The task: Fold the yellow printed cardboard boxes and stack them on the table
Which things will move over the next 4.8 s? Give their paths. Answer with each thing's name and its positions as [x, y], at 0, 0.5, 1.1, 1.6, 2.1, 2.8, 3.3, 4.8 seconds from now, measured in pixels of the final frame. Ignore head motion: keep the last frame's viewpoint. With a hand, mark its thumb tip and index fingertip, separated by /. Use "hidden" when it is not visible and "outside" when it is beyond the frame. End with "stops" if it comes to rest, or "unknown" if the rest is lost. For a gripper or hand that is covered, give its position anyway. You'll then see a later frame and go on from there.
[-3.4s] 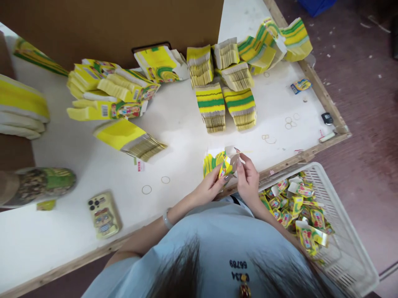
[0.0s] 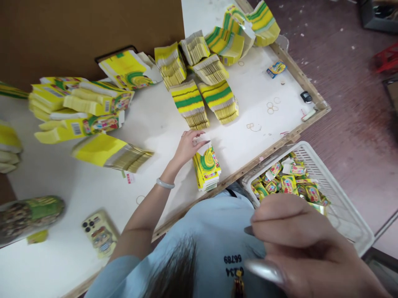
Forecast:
yellow printed cardboard box: [208, 160] [209, 160] [205, 166] [209, 153] [210, 154] [222, 150] [214, 178] [258, 181]
left hand: [207, 141]/[205, 135] [208, 141]/[207, 135] [201, 140]/[200, 144] [201, 135]/[202, 143] [198, 133]/[197, 145] [217, 173]/[225, 152] [208, 169]/[207, 157] [180, 159]/[172, 146]

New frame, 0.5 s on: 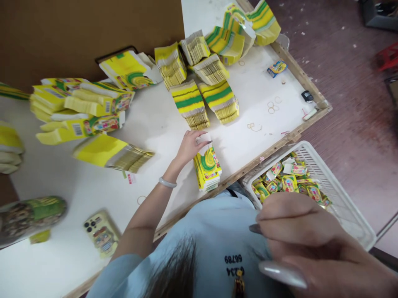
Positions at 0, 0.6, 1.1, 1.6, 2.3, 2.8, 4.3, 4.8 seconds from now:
yellow printed cardboard box: [209, 160] [205, 166] [209, 154] [210, 154] [221, 151] [214, 178] [258, 181] [284, 198]
left hand: [208, 141]/[207, 135] [200, 140]/[200, 144] [200, 135]/[201, 144] [197, 133]/[196, 146] [216, 174]/[224, 152] [208, 169]/[207, 157] [179, 159]/[172, 147] [167, 156]/[162, 160]

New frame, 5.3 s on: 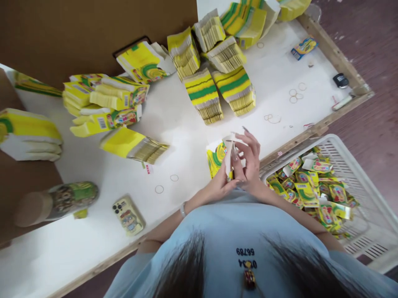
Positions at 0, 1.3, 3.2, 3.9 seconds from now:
yellow printed cardboard box: [231, 159] [228, 187] [307, 180] [307, 180]
yellow printed cardboard box: [217, 155] [217, 155] [246, 151] [233, 177]
left hand: [240, 184]/[238, 149] [218, 177]/[230, 166] [243, 174]/[243, 142] [223, 176]/[221, 154]
right hand: [235, 156]/[230, 145] [236, 193]/[229, 178] unknown

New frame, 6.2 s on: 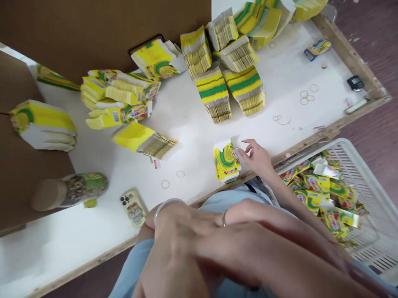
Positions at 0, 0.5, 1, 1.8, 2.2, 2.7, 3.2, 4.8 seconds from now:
yellow printed cardboard box: [227, 157] [227, 156] [233, 156] [254, 149] [254, 150] [249, 154] [247, 164] [327, 188]
right hand: [238, 150]/[241, 143] [226, 159]/[232, 159] [233, 151]/[242, 161] [253, 152]/[244, 144] [251, 151]/[243, 137] [251, 149]/[246, 143] [251, 157]/[258, 144] [317, 170]/[319, 169]

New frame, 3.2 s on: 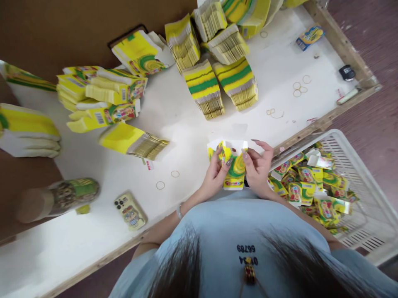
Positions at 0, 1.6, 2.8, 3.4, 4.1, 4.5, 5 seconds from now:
yellow printed cardboard box: [234, 166] [318, 181] hidden hidden hidden hidden hidden
yellow printed cardboard box: hidden [221, 153] [242, 150] [238, 178] [242, 181] [242, 181] [245, 181]
left hand: [230, 163]/[226, 143] [221, 133]/[214, 128] [237, 169]/[241, 146] unknown
right hand: [244, 154]/[251, 140] [310, 163]/[312, 161] [248, 147]/[237, 139] [244, 164]/[239, 165] [239, 181]/[235, 165] [239, 182]/[237, 166] [254, 168]/[248, 164]

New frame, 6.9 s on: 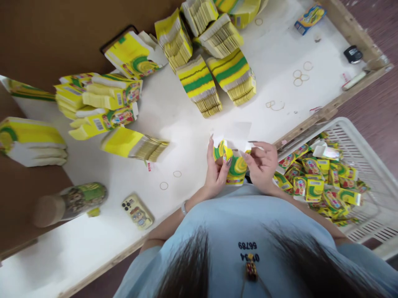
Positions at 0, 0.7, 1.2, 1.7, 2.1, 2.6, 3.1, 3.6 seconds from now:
yellow printed cardboard box: [234, 162] [239, 179] [241, 180] [317, 192] stops
yellow printed cardboard box: hidden [220, 148] [220, 148] [222, 144] [227, 142] [221, 142] [226, 146] [234, 139]
left hand: [228, 163]/[223, 143] [230, 168]/[238, 157] [229, 165]/[240, 152] [218, 125]/[213, 129] [215, 130]/[214, 144] [214, 123]/[206, 141] [211, 125]/[209, 124] [233, 153]/[230, 153]
right hand: [244, 155]/[248, 147] [241, 180]/[235, 163] [247, 168]/[238, 162] [306, 152]/[310, 141] [221, 142]/[223, 126] [219, 143]/[219, 132] [226, 137]/[229, 141] [235, 135]/[237, 137]

